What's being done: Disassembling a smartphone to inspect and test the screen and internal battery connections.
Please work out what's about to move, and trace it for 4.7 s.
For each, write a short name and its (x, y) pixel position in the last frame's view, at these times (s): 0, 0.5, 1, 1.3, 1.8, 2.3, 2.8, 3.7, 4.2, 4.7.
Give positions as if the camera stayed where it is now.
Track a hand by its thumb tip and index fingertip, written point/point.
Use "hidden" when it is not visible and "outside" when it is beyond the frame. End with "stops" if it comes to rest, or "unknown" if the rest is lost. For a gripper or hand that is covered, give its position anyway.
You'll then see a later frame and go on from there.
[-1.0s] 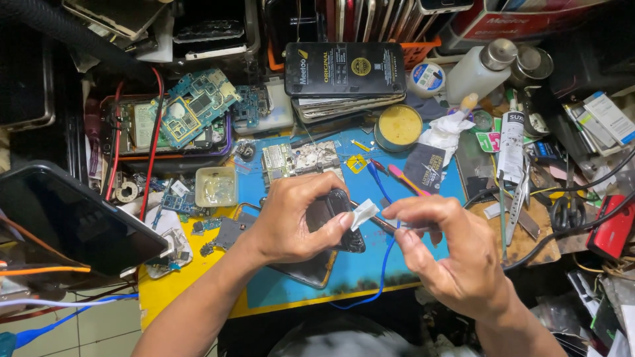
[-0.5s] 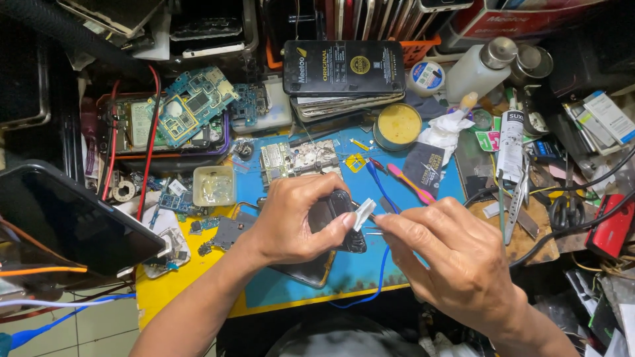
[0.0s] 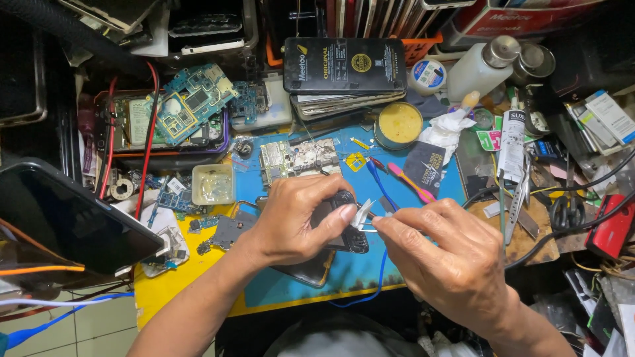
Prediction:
black smartphone: (337, 222) (344, 223) (346, 223) (347, 222) (350, 222) (309, 208) (323, 218) (341, 211) stops
small white film strip: (362, 214) (365, 216) (367, 219) (367, 218) (359, 218) (373, 186) stops
metal tweezers: (371, 226) (373, 221) (377, 219) (377, 217) (376, 216) (368, 196) (382, 201) stops
thin green-handled pry tool: (501, 212) (501, 212) (501, 212) (501, 212) (501, 212) (501, 212) (500, 198) hidden hidden hidden
left hand: (351, 208)/(346, 204) (359, 205)/(344, 207) (361, 210)/(345, 207) (361, 208)/(345, 207) (354, 207)/(348, 209) (292, 200)/(298, 193) (306, 209)/(313, 204) (332, 209)/(335, 201) (337, 213)/(338, 204) (339, 213)/(338, 204)
right hand: (382, 226)/(379, 224) (393, 222)/(373, 222) (390, 227)/(374, 227) (391, 225)/(374, 225) (365, 223)/(365, 200) (395, 204)/(383, 189) (491, 201)/(498, 185) (395, 224)/(386, 216) (393, 227)/(387, 222) (393, 226)/(388, 221)

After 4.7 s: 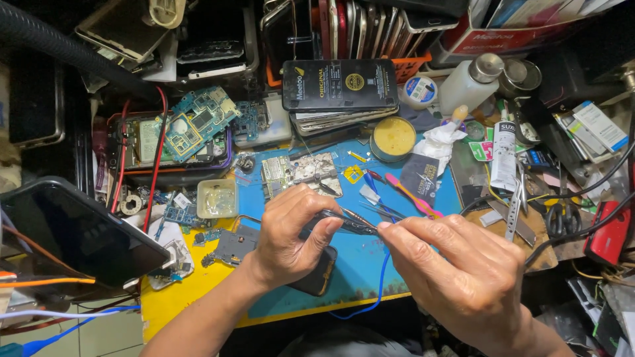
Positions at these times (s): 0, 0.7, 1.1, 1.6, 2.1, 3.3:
black smartphone: (343, 221) (346, 222) (348, 225) (349, 224) (349, 224) (357, 232)
left hand: (338, 222)/(337, 214) (345, 225)/(342, 216) (352, 230)/(347, 221) (348, 227)/(345, 218) (350, 229)/(347, 220) (365, 237)/(358, 225)
right hand: (388, 234)/(383, 229) (391, 237)/(382, 233) (381, 233)/(378, 233) (381, 232)/(383, 232) (380, 233)/(381, 235) (384, 241)/(393, 245)

